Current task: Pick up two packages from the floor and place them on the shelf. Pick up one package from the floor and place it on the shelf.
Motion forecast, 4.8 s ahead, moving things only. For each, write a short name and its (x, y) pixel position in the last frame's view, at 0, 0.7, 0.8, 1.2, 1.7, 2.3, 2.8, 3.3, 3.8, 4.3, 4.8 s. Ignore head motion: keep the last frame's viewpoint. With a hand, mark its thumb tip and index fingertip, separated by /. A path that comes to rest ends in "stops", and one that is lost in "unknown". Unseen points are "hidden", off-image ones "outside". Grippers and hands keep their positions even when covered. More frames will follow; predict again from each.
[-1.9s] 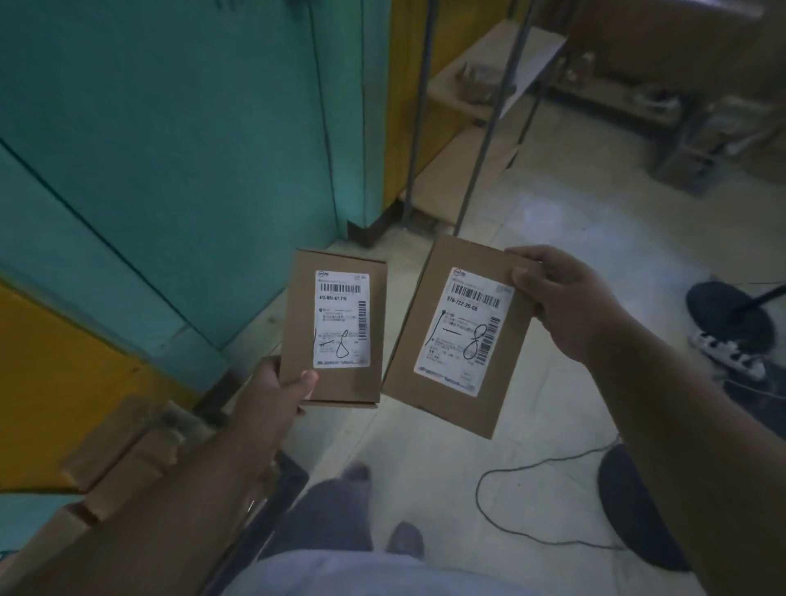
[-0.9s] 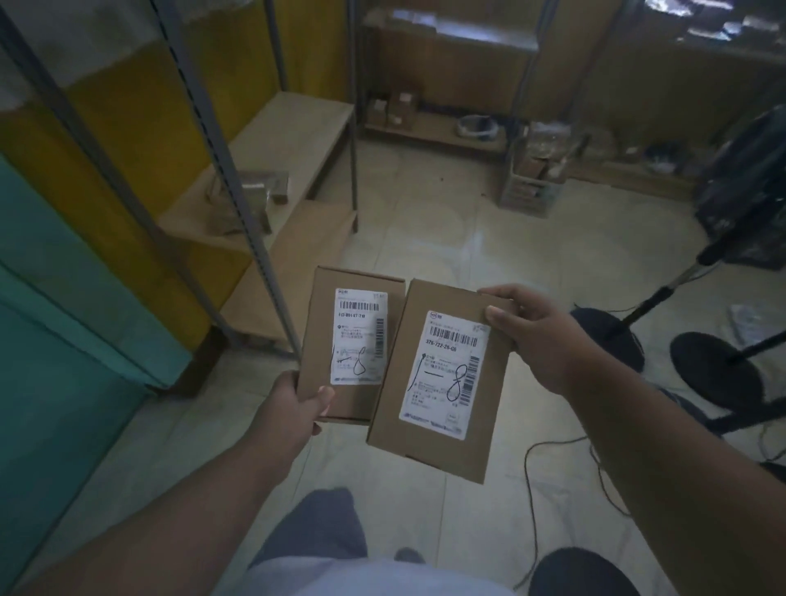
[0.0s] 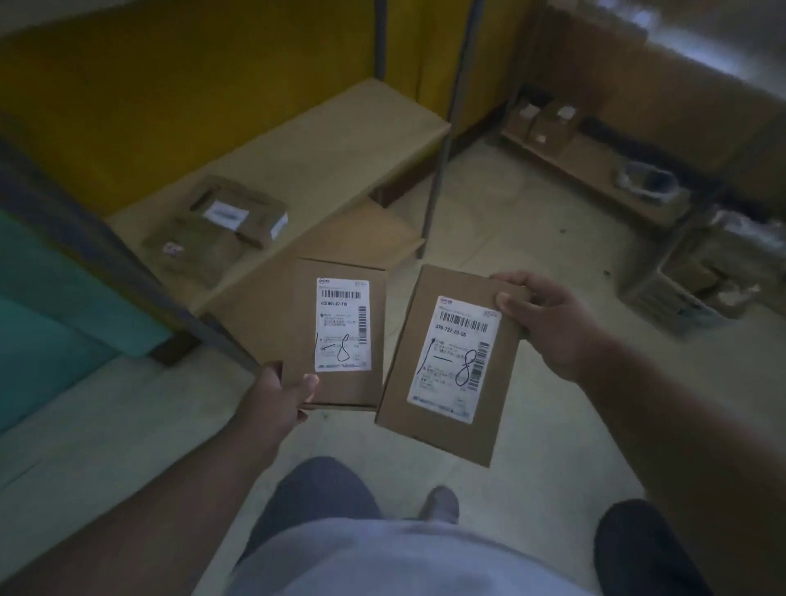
small flat cardboard box marked 1-8: (335, 334) (320, 335) (315, 338) (278, 328) (265, 327) (275, 326) (271, 324) (271, 324) (271, 324) (271, 324) hidden
larger flat cardboard box marked 1-8: (451, 364) (384, 317) (374, 320) (338, 315) (323, 312) (306, 302) (298, 296) (300, 296) (300, 296) (300, 296) hidden
left hand: (313, 376)/(308, 366) (325, 358)/(317, 363) (323, 359)/(318, 363) (294, 338)/(285, 345) (267, 342)/(255, 349) (308, 338)/(298, 335) (315, 329)/(305, 326) (318, 335)/(307, 332) (331, 424)/(315, 425) outside outside
right hand: (499, 301)/(491, 289) (380, 275)/(370, 272) (368, 281)/(359, 279) (331, 284)/(324, 284) (319, 283)/(314, 283) (294, 278)/(294, 276) (292, 276)/(290, 263) (315, 302)/(310, 291) (307, 371)/(296, 358) outside outside

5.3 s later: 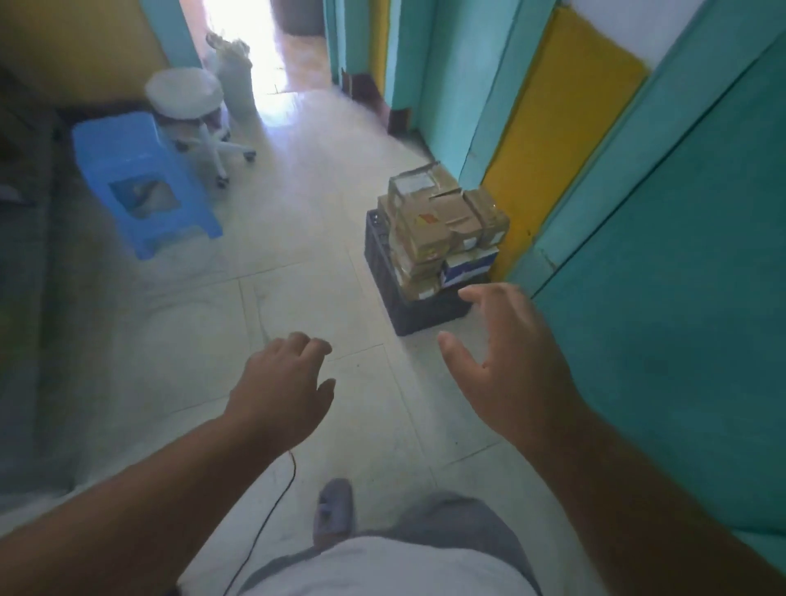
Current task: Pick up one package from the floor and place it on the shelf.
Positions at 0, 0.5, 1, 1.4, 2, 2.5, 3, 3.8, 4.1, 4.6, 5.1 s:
box with yellow and red tape marked 1-7: (421, 230) (421, 230) (421, 230) (421, 230) (429, 223) (424, 160) (443, 94) (457, 78) (468, 174) (612, 492) hidden
left hand: (333, 382)/(327, 348) (385, 187)/(385, 172) (388, 129)/(398, 125) (386, 177)/(398, 174) (406, 199)/(412, 198) (418, 134)/(418, 138) (415, 90)/(429, 87) (441, 42)/(454, 59) (477, 117)/(504, 126) (571, 342)/(605, 374) outside
right hand: (440, 338)/(462, 299) (478, 142)/(495, 126) (456, 115)/(476, 114) (431, 190)/(446, 193) (447, 227)/(456, 229) (442, 140)/(449, 144) (467, 66)/(485, 78) (458, 67)/(498, 79) (461, 158)/(507, 175) (610, 503)/(673, 564) unknown

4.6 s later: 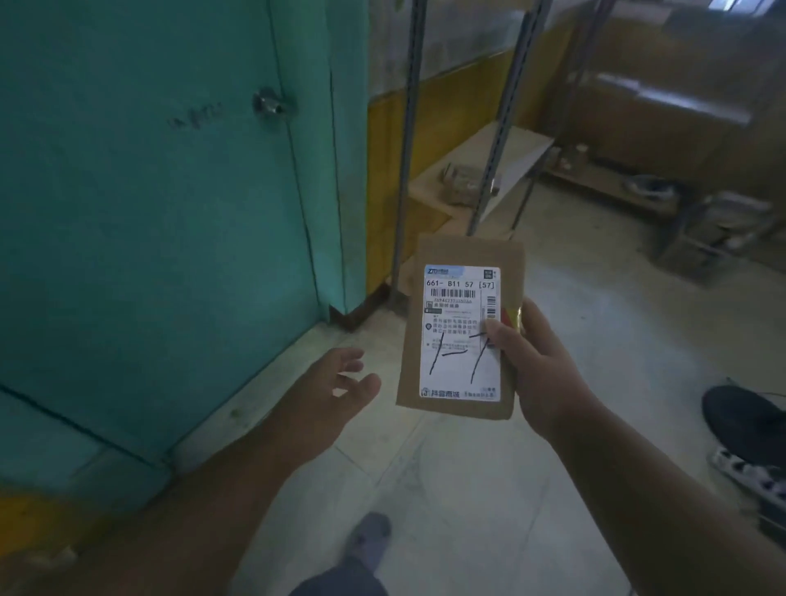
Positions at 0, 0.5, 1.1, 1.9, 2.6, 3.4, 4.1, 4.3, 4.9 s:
box with yellow and red tape marked 1-7: (462, 327) (663, 222) (695, 135) (618, 98) (541, 120) (520, 123) (604, 103) hidden hidden
left hand: (378, 372)/(367, 347) (611, 232)/(587, 238) (659, 150)/(642, 154) (625, 116)/(600, 130) (558, 144)/(535, 151) (542, 148)/(519, 159) (600, 236)/(575, 255) (587, 269)/(563, 293) (541, 501)/(528, 574)
right hand: (485, 326)/(486, 297) (685, 224)/(692, 212) (710, 131)/(716, 126) (620, 99)/(612, 88) (537, 123)/(528, 120) (516, 135)/(505, 130) (605, 179)/(575, 180) (589, 216)/(558, 212) (495, 451)/(440, 461)

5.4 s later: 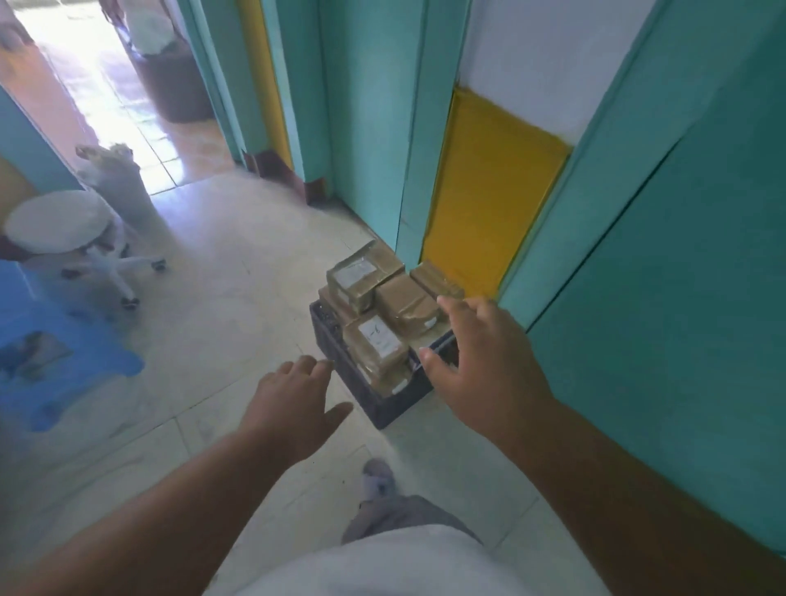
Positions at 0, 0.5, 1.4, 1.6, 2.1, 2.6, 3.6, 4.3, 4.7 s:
clear-taped cardboard box marked 1-6: (365, 274) (365, 274) (365, 274) (367, 272) (368, 279) (346, 209) outside outside hidden
left hand: (354, 400)/(334, 358) (300, 246)/(301, 229) (330, 260)/(331, 255) (337, 264)/(339, 260) (333, 268)/(339, 267) (306, 205)/(309, 198) outside (378, 68)/outside unknown
right hand: (422, 344)/(443, 293) (345, 183)/(371, 171) (359, 253)/(378, 253) (366, 259)/(381, 258) (380, 259)/(402, 254) (351, 180)/(377, 171) outside unknown

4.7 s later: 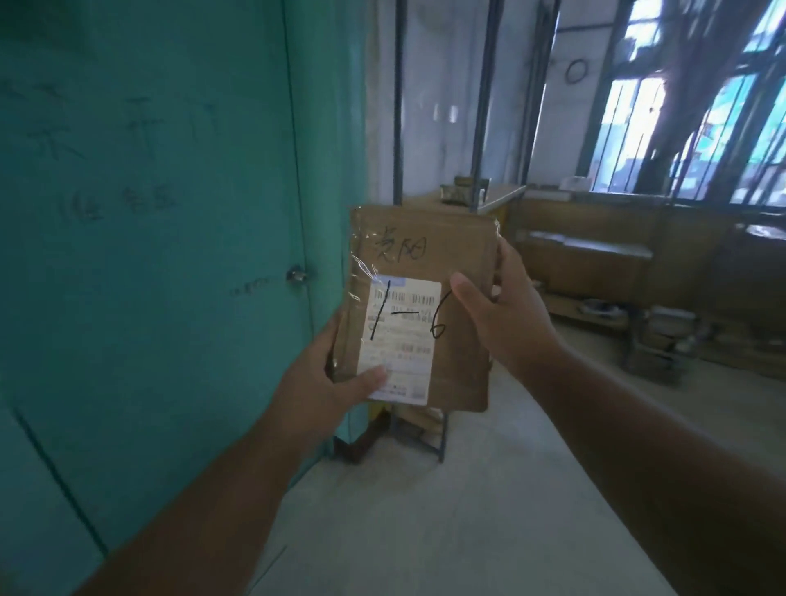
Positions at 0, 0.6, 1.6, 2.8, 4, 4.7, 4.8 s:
clear-taped cardboard box marked 1-6: (416, 307) (621, 245) (606, 199) (514, 158) (557, 159) hidden hidden
left hand: (382, 379)/(371, 317) (592, 283)/(578, 249) (595, 222)/(590, 201) (507, 163)/(497, 159) (551, 195)/(539, 194) (572, 321)/(571, 322) (578, 350)/(580, 356)
right hand: (454, 276)/(480, 239) (650, 225)/(686, 193) (621, 187)/(632, 172) (490, 146)/(485, 149) (564, 161)/(554, 146) (578, 242)/(558, 226) (581, 267)/(563, 249)

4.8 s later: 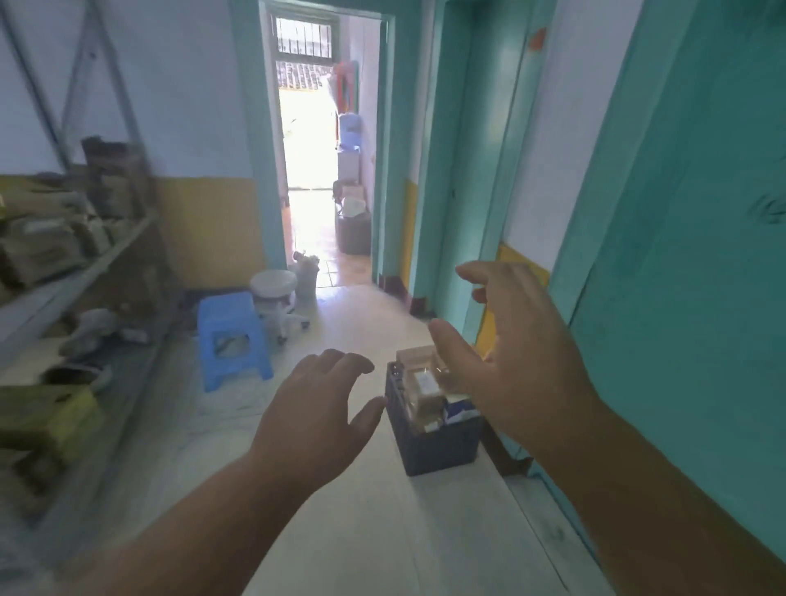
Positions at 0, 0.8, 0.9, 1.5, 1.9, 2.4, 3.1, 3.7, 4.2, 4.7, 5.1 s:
dented cardboard box marked 1-7: (449, 367) (449, 367) (449, 367) (449, 367) (449, 367) (449, 367) (437, 348) (432, 282) (430, 264) (398, 314) (423, 361)
left hand: (387, 396)/(376, 362) (383, 270)/(384, 263) (382, 262)/(383, 255) (412, 261)/(417, 260) (422, 288)/(428, 288) (429, 336)/(436, 337) (430, 332)/(428, 336) (431, 260)/(429, 279) (414, 240)/(434, 257) (415, 285)/(426, 293) (441, 333)/(459, 342)
right hand: (434, 323)/(453, 274) (410, 223)/(423, 209) (410, 216)/(422, 204) (435, 227)/(453, 226) (450, 270)/(466, 271) (445, 336)/(459, 342) (447, 348)/(454, 351) (423, 273)/(443, 276) (426, 254)/(439, 259) (381, 297)/(390, 311) (398, 335)/(421, 360)

